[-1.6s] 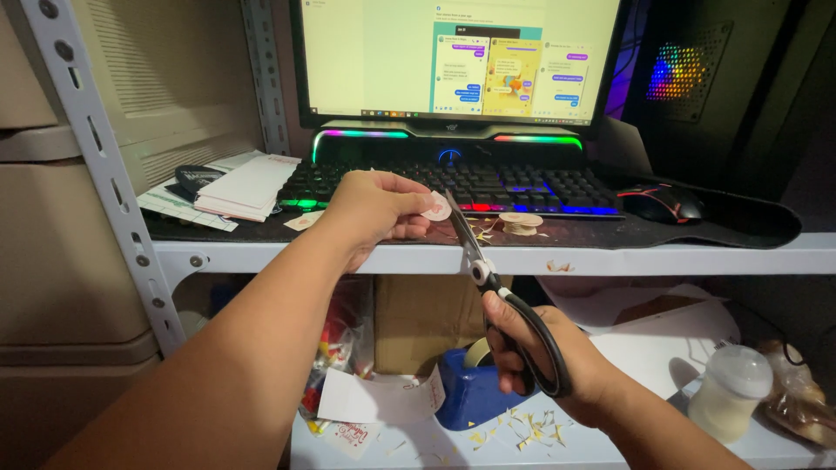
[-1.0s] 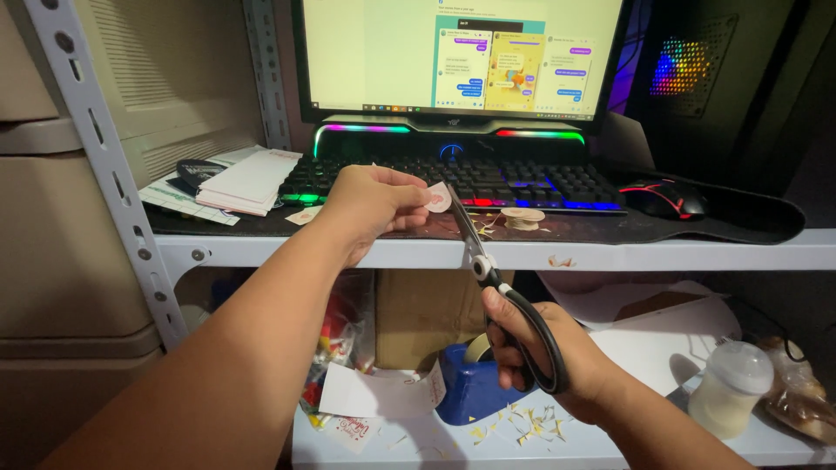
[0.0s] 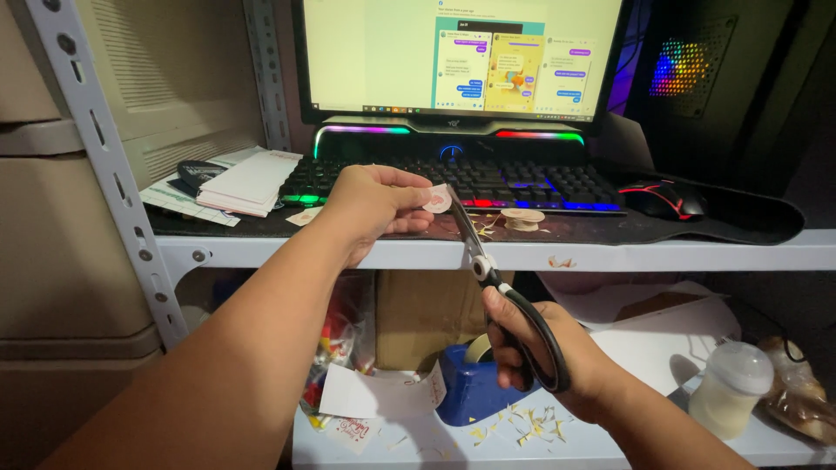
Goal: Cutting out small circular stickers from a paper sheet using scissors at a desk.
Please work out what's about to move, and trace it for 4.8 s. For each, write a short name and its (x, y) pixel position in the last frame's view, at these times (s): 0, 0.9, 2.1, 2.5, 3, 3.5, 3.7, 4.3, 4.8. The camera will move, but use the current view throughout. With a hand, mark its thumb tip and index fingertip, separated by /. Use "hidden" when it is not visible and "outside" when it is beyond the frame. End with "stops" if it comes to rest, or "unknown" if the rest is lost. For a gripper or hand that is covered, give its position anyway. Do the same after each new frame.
right hand: (485, 290)/(514, 349) (486, 291)/(521, 353) (486, 289)/(517, 348) (487, 292)/(515, 348) (488, 289)/(516, 349) (489, 291)/(518, 348) (489, 293)/(524, 350) (490, 286)/(492, 343) (485, 283)/(485, 345)

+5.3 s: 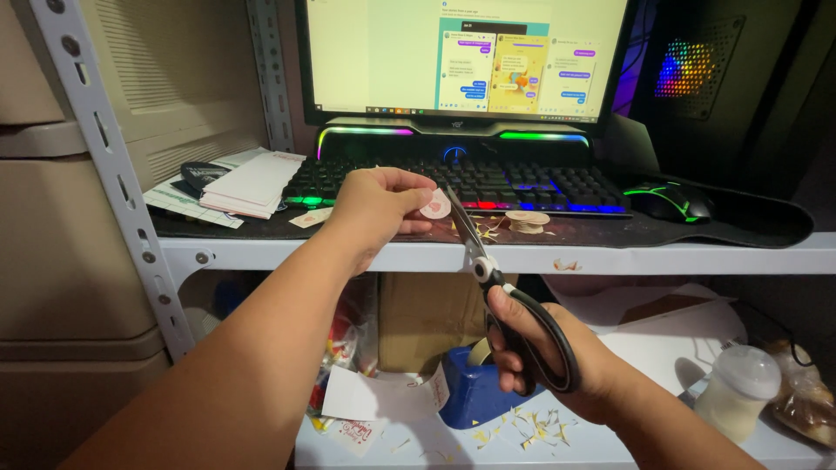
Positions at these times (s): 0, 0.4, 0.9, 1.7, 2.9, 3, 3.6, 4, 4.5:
right hand: (491, 289)/(497, 347) (490, 291)/(506, 352) (486, 294)/(522, 363) (500, 296)/(510, 352) (496, 300)/(514, 357) (496, 300)/(515, 357) (495, 300)/(526, 362) (493, 299)/(521, 361) (496, 298)/(516, 355)

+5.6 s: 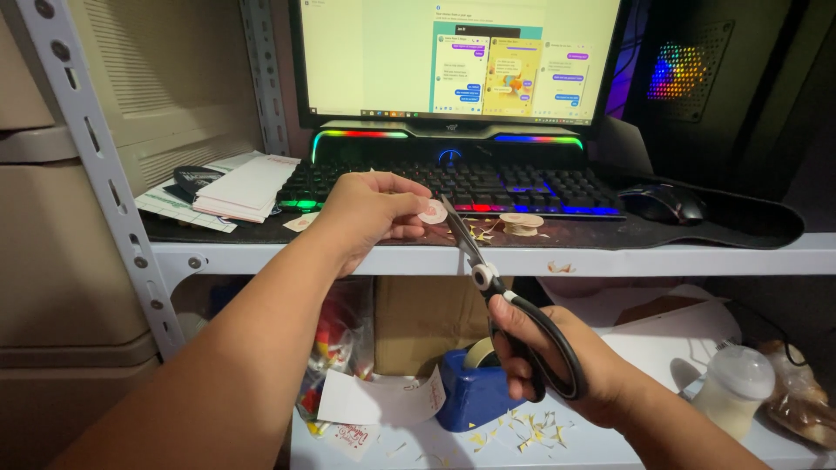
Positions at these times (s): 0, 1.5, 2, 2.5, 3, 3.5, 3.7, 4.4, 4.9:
black-handled scissors: (489, 282) (489, 284) (491, 283) (496, 289) (495, 289) (502, 297) (496, 299) (498, 303) (481, 290)
small white and pink sticker: (434, 211) (432, 210) (432, 213) (430, 214) (429, 196) (529, 217) stops
left hand: (428, 204)/(429, 199) (436, 208)/(431, 198) (437, 210)/(433, 200) (433, 208)/(435, 201) (431, 189)/(428, 176) (502, 189)/(490, 184) (345, 209)/(323, 201) (315, 235)/(280, 229) (313, 235)/(298, 227)
right hand: (490, 299)/(515, 360) (491, 301)/(512, 359) (493, 302)/(527, 362) (498, 308)/(536, 363) (494, 308)/(521, 363) (495, 318)/(537, 378) (490, 321)/(521, 377) (477, 328)/(511, 382) (476, 311)/(496, 369)

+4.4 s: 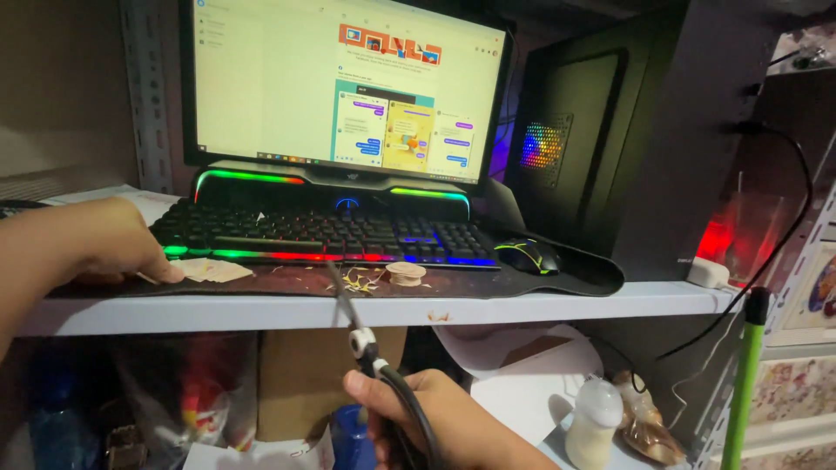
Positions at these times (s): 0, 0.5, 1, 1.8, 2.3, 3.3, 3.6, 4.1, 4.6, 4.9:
black-handled scissors: (367, 352) (351, 340) (352, 342) (350, 347) (346, 349) (353, 329) (352, 327) (343, 322) (339, 328) (324, 323)
small white and pink sticker: hidden hidden (173, 264) (175, 263) (178, 262) (196, 241) (232, 237) (296, 242) (310, 253) (314, 257)
left hand: (181, 281)/(136, 274) (177, 282)/(160, 272) (181, 278)/(162, 266) (181, 276)/(138, 265) (188, 274)/(165, 266) (191, 240)/(187, 240) (229, 241)/(221, 230) (293, 241)/(289, 243) (305, 247)/(300, 261) (314, 248)/(302, 267)
right hand: (344, 380)/(376, 435) (343, 362)/(363, 422) (341, 366)/(364, 422) (335, 377)/(364, 426) (329, 374)/(361, 433) (348, 355)/(346, 408) (341, 357)/(353, 408) (346, 351)/(334, 405) (326, 350)/(314, 383) (322, 339)/(310, 396)

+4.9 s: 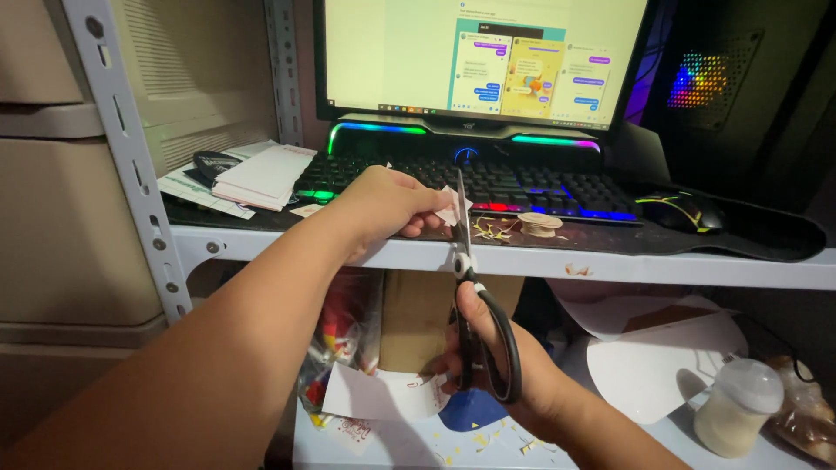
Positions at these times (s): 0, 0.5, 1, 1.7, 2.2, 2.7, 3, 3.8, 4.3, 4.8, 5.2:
right hand: (466, 285)/(451, 337) (479, 270)/(455, 345) (477, 266)/(461, 334) (477, 265)/(459, 333) (476, 267)/(462, 328) (477, 265)/(464, 331) (477, 265)/(467, 333) (477, 265)/(472, 338) stops

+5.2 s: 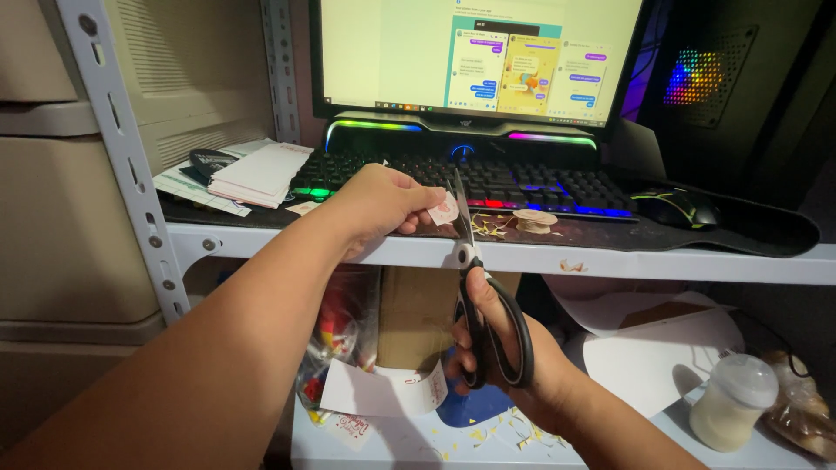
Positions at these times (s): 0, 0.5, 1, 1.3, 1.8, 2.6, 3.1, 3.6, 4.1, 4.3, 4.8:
small white and pink sticker: (443, 208) (443, 208) (445, 208) (446, 205) (444, 205) (439, 208) (438, 205) (436, 202) (435, 200) stops
left hand: (444, 193)/(437, 212) (444, 191)/(437, 212) (453, 193)/(444, 216) (445, 201)/(436, 217) (444, 202)/(431, 214) (439, 200)/(431, 214) (435, 199)/(428, 214) (434, 191)/(427, 211) (434, 186)/(423, 209) (434, 181)/(422, 205) (433, 177)/(423, 203)
right hand: (472, 266)/(466, 336) (475, 267)/(472, 336) (477, 267)/(471, 338) (476, 267)/(471, 339) (479, 269)/(473, 347) (478, 279)/(473, 354) (477, 281)/(476, 355) (477, 281)/(478, 349) (478, 283)/(482, 350) stops

